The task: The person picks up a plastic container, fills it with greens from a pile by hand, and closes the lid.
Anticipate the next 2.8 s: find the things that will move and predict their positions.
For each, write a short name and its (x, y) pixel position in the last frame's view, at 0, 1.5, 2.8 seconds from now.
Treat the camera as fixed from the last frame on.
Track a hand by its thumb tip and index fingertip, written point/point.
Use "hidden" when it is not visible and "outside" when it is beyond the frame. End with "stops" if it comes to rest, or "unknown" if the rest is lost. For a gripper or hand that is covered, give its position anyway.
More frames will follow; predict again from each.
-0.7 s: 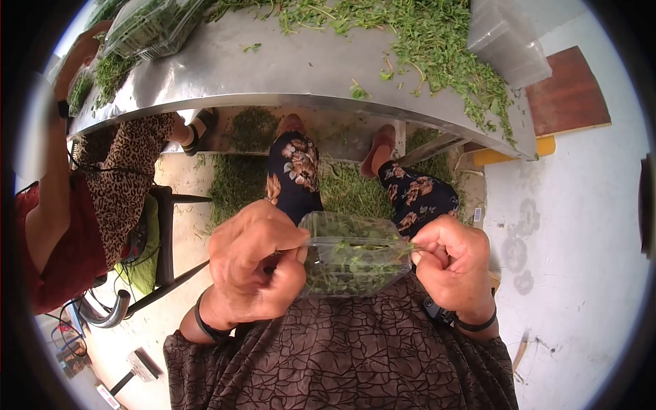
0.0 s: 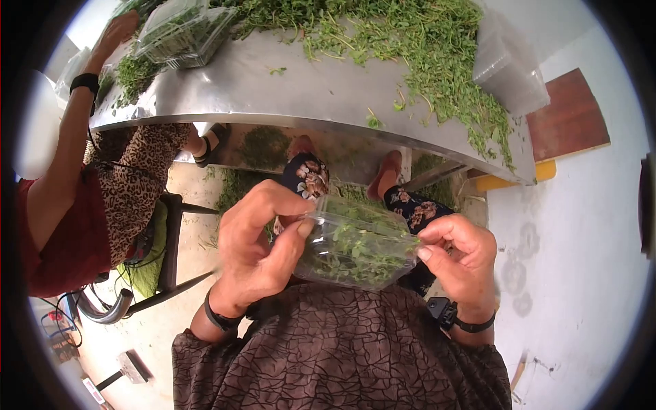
clear plastic clamshell container of greens: (357, 244) (361, 73) (337, 65)
left hand: (298, 224)/(301, 215) (304, 79)/(303, 57) (334, 111)/(287, 44)
right hand: (420, 247)/(425, 239) (414, 101)/(406, 108) (386, 99)/(382, 109)

